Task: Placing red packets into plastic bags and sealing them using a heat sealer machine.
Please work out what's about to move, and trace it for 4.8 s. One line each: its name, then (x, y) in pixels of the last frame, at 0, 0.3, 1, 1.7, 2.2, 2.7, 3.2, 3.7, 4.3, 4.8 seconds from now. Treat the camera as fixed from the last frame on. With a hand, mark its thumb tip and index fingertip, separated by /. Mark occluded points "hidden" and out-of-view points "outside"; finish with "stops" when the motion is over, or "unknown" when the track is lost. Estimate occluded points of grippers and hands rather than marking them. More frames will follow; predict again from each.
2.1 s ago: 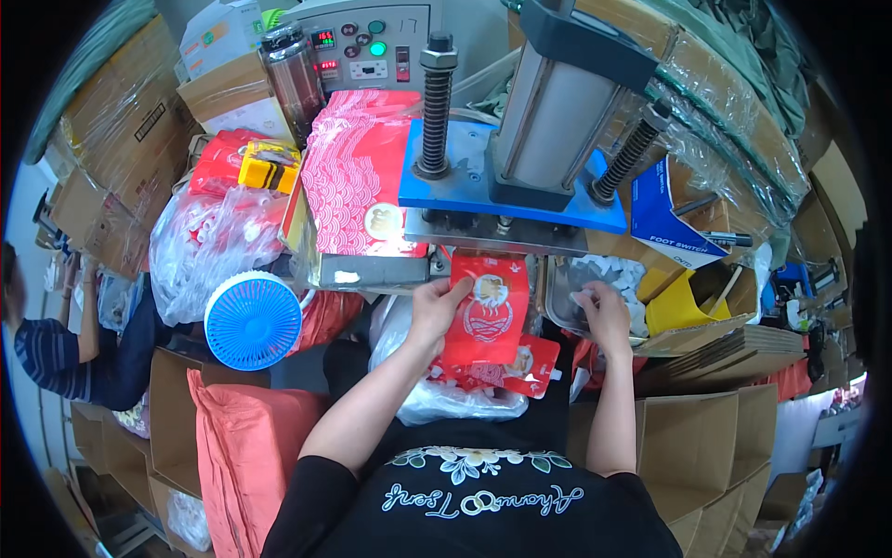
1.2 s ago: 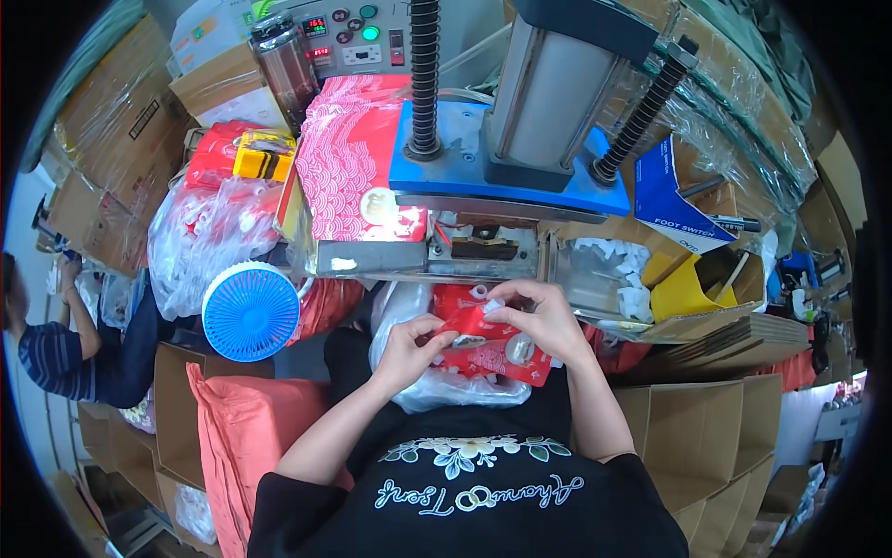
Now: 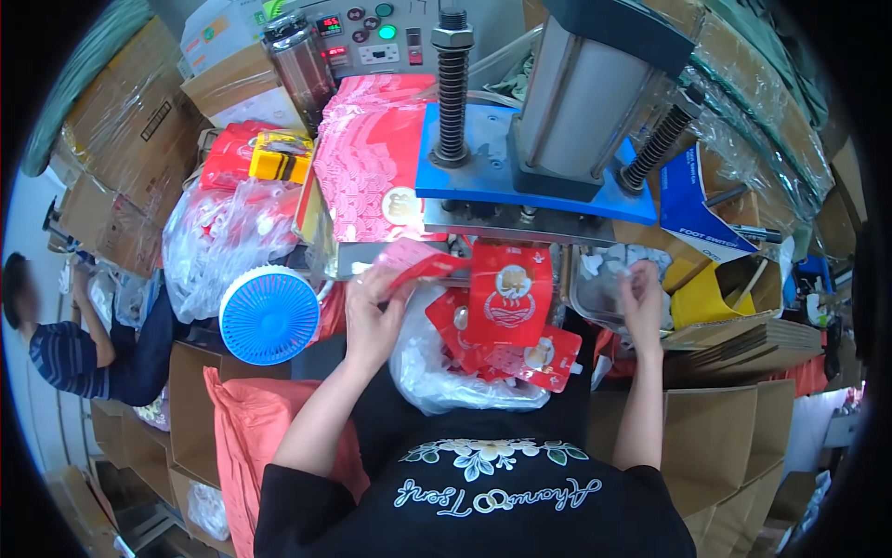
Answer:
red printed pouch: (415, 265) (486, 315) (513, 298) (508, 295) hidden hidden hidden hidden hidden hidden
red printed pouch: hidden (385, 204) (385, 204) (406, 261) (496, 337) (508, 298) (507, 293) hidden hidden hidden
red printed pouch: hidden hidden hidden hidden (384, 203) (384, 203) (394, 260) (496, 349) (503, 296) (506, 295)
red printed pouch: hidden hidden hidden hidden hidden hidden hidden (383, 201) (383, 201) (402, 260)
white plastic spout: (626, 276) (553, 295) hidden hidden hidden hidden hidden hidden hidden hidden
white plastic spout: hidden hidden hidden (602, 279) (514, 304) hidden hidden hidden hidden hidden
white plastic spout: hidden hidden hidden hidden hidden hidden (608, 282) (516, 329) hidden hidden
left hand: (405, 289)/(409, 277) (478, 334)/(478, 329) (500, 276)/(503, 282) (401, 285)/(404, 278) (481, 337)/(480, 334) (500, 269)/(498, 274) (393, 284)/(393, 279) (480, 355)/(478, 354) (489, 274)/(487, 272) (411, 297)/(405, 263)
right hand: (621, 275)/(631, 273) (549, 305)/(547, 279) (602, 259)/(600, 245) (598, 277)/(592, 266) (509, 313)/(507, 291) (616, 294)/(620, 285) (604, 279)/(601, 266) (518, 337)/(509, 315) (616, 268)/(620, 250) (623, 276)/(624, 263)

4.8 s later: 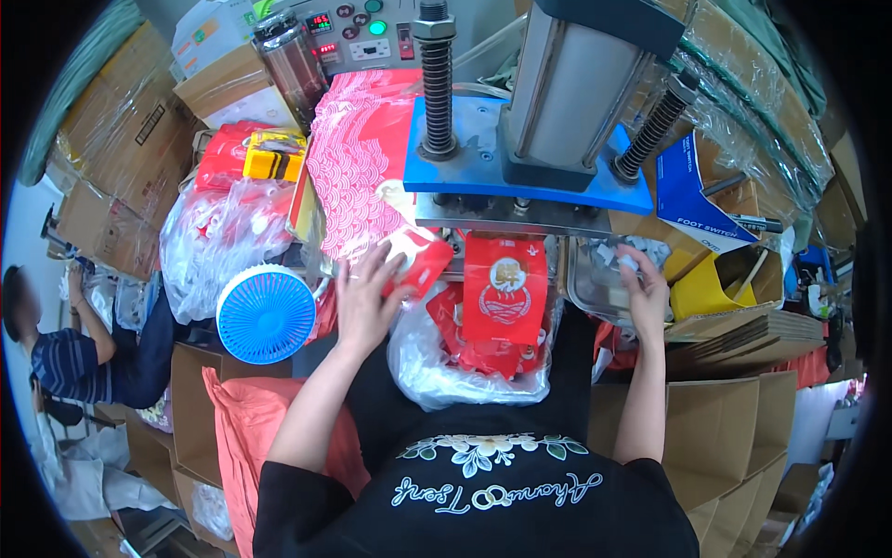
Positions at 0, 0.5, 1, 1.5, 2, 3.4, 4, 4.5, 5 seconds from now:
red printed pouch: (397, 255) (426, 265) (492, 331) (530, 288) (535, 280) hidden hidden hidden hidden
red printed pouch: hidden (375, 200) (375, 200) (375, 200) (375, 200) (468, 304) (493, 329) (502, 300) (507, 288)
white plastic spout: (626, 262) (588, 277) (516, 294) hidden hidden hidden hidden hidden hidden
white plastic spout: hidden hidden hidden hidden hidden (615, 264) (531, 307) (508, 229) hidden
left hand: (407, 293)/(400, 258) (412, 287)/(413, 280) (487, 329)/(484, 329) (505, 260)/(507, 271) (397, 179)/(382, 152) (478, 304)/(480, 297) (466, 328)/(469, 320) (491, 276)/(494, 278) (456, 233)/(431, 206)
right hand: (621, 267)/(622, 254) (584, 284)/(588, 270) (519, 303)/(515, 275) (488, 344)/(488, 329) (501, 350)/(498, 333) (614, 268)/(617, 257) (533, 313)/(540, 298) (579, 269)/(581, 256) (600, 245)/(608, 228)

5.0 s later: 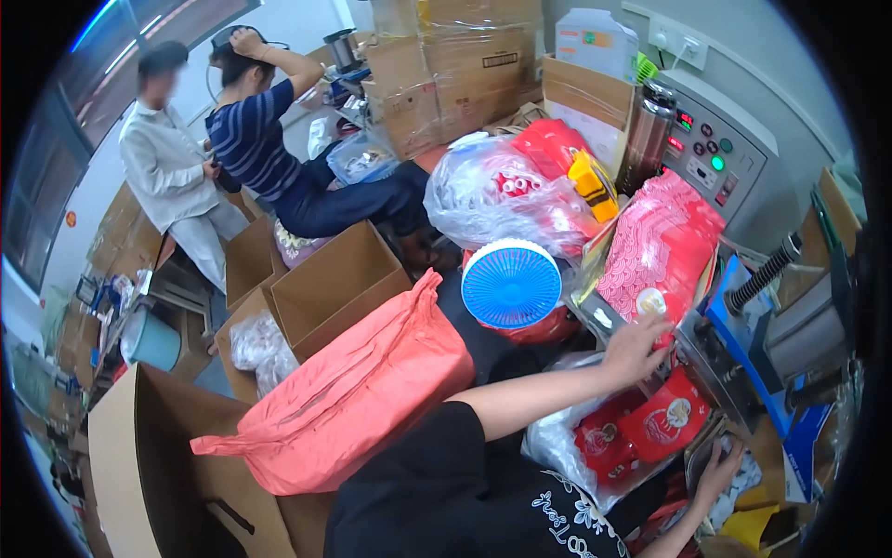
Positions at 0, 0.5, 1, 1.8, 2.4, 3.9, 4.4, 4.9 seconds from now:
red printed pouch: (641, 300) (644, 340) (636, 450) (661, 423) (665, 421) hidden hidden hidden
red printed pouch: hidden hidden (641, 293) (641, 293) (633, 331) (634, 446) (655, 425) (655, 423)
red printed pouch: hidden hidden hidden hidden hidden (646, 292) (646, 292) (634, 329)
white plastic spout: hidden (724, 461) (680, 434) hidden hidden hidden hidden hidden
white plastic spout: hidden hidden hidden hidden (721, 463) (679, 430) hidden hidden
white plastic spout: hidden hidden hidden hidden hidden hidden (701, 488) (706, 468)
left hand: (666, 355)/(667, 323) (641, 352)/(642, 350) (637, 439)/(633, 433) (668, 398)/(663, 408) (613, 352)/(628, 332) (626, 435)/(621, 437) (662, 404)/(660, 408) (611, 348)/(613, 341)
right hand: (722, 445)/(735, 438) (728, 456)/(729, 452) (676, 435)/(682, 428) (726, 494)/(741, 492) (719, 462)/(727, 455) (673, 443)/(685, 424) (704, 488)/(711, 485) (709, 468)/(718, 458)

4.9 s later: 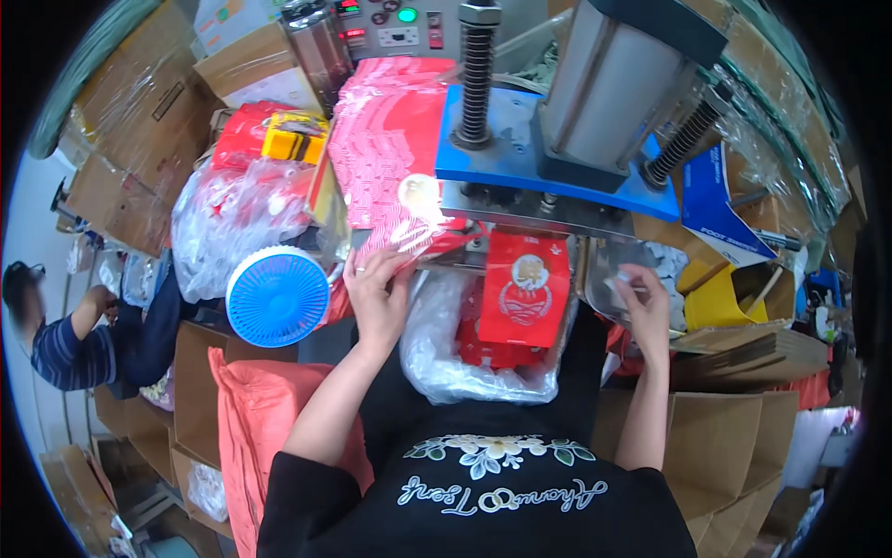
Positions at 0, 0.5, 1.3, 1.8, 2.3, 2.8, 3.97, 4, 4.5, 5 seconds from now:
red printed pouch: (410, 240) (513, 341) (515, 289) (515, 289) hidden hidden hidden hidden hidden hidden
red printed pouch: hidden (400, 192) (400, 192) (403, 223) (512, 339) (527, 288) hidden hidden hidden hidden
red printed pouch: hidden hidden hidden hidden (403, 191) (403, 191) (513, 327) (514, 316) (520, 286) (520, 286)
red printed pouch: hidden hidden hidden hidden hidden hidden (401, 190) (401, 190) (401, 190) (455, 268)
white plastic spout: (620, 279) (525, 306) (529, 259) (530, 232) hidden hidden hidden hidden hidden hidden
white plastic spout: hidden hidden hidden (618, 272) (543, 313) hidden hidden hidden hidden hidden
white plastic spout: hidden hidden hidden hidden hidden hidden (539, 290) (537, 271) hidden hidden
left hand: (412, 268)/(408, 261) (490, 336)/(489, 331) (444, 235)/(416, 191) (416, 254)/(414, 246) (493, 343)/(494, 336) (516, 271)/(519, 277) (492, 326)/(491, 324) (497, 318)/(494, 317) (489, 250)/(485, 242) (443, 296)/(444, 287)
right hand: (619, 286)/(620, 270) (527, 318)/(529, 297) (616, 258)/(645, 232) (618, 269)/(618, 260) (534, 323)/(541, 304) (623, 288)/(632, 281) (545, 302)/(546, 283) (552, 292)/(555, 271) (602, 282)/(605, 265) (580, 286)/(586, 267)

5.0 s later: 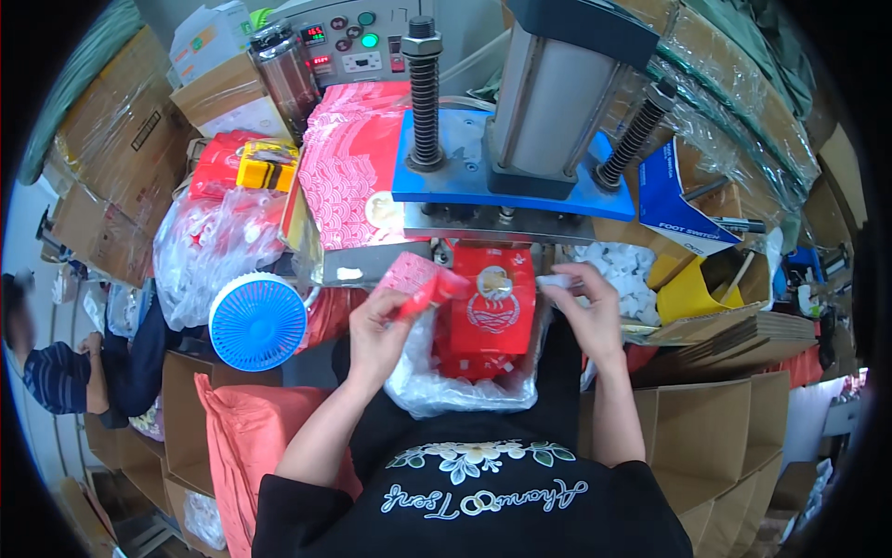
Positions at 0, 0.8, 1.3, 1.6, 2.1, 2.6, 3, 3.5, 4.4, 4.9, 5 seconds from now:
red printed pouch: (422, 285) (492, 296) (489, 295) (489, 295) hidden hidden hidden hidden hidden hidden hidden
red printed pouch: (367, 209) (367, 209) (389, 265) (436, 295) (486, 318) (493, 297) (493, 297) hidden hidden hidden hidden
red printed pouch: hidden hidden hidden (367, 205) (367, 205) (367, 205) (399, 272) (483, 327) (492, 295) hidden hidden
red printed pouch: hidden hidden hidden hidden hidden hidden (366, 205) (366, 205) (376, 251) (477, 343) (478, 348)
white plastic spout: (555, 280) hidden hidden (492, 246) hidden hidden hidden hidden hidden hidden hidden
white plastic spout: hidden hidden (596, 281) (546, 289) (493, 249) hidden hidden hidden hidden hidden hidden
white plastic spout: hidden hidden hidden hidden hidden (574, 277) (564, 280) (501, 284) hidden hidden hidden
white plastic spout: hidden hidden hidden hidden hidden hidden hidden hidden (577, 266) (502, 324) (503, 314)
left hand: (415, 312)/(415, 304) (482, 273)/(486, 281) (389, 288)/(380, 262) (433, 317)/(433, 312) (476, 300)/(476, 306) (422, 241)/(400, 214) (393, 299)/(391, 293) (465, 324)/(463, 325) (386, 285)/(374, 264) (454, 349)/(454, 341) (463, 342)/(460, 339)
right hand: (547, 292)/(552, 273) (595, 276)/(604, 259) (587, 280)/(589, 275) (547, 299)/(550, 281) (547, 276)/(559, 249) (570, 286)/(571, 271) (565, 289)/(568, 270) (513, 300)/(518, 274) (571, 270)/(578, 260) (507, 328)/(503, 312) (508, 321)/(502, 302)

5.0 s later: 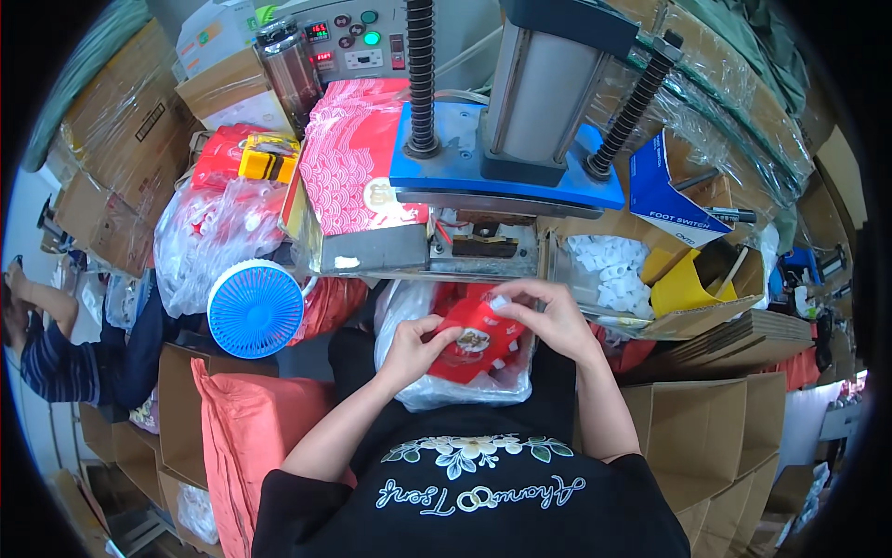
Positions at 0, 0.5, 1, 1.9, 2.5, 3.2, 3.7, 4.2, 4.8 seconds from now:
red printed pouch: (472, 338) (489, 292) (487, 285) hidden hidden hidden hidden hidden hidden
red printed pouch: (367, 195) (367, 195) (379, 250) (491, 292) (489, 284) hidden hidden hidden hidden
red printed pouch: hidden hidden hidden (366, 194) (375, 243) (475, 333) (488, 289) (488, 285) hidden
red printed pouch: hidden hidden hidden hidden hidden (366, 199) (366, 199) (366, 243) (476, 309)
white plastic spout: hidden hidden (582, 265) (490, 228) hidden hidden hidden hidden hidden
white plastic spout: hidden hidden hidden hidden (578, 268) (493, 307) hidden hidden hidden
white plastic spout: hidden hidden hidden hidden hidden hidden hidden (590, 253) (490, 260)
left hand: (457, 332)/(455, 330) (473, 266)/(477, 275) (389, 278)/(379, 252) (477, 267)/(480, 274) (396, 280)/(385, 246) (462, 337)/(461, 332) (478, 267)/(480, 272) (379, 280)/(375, 266) (465, 309)/(462, 310)
right hand: (502, 310)/(496, 291) (592, 282)/(602, 265) (580, 272)/(582, 257) (586, 276)/(594, 267) (575, 272)/(575, 263) (494, 313)/(492, 299) (572, 265)/(572, 246) (582, 258)/(582, 248) (512, 276)/(512, 256)

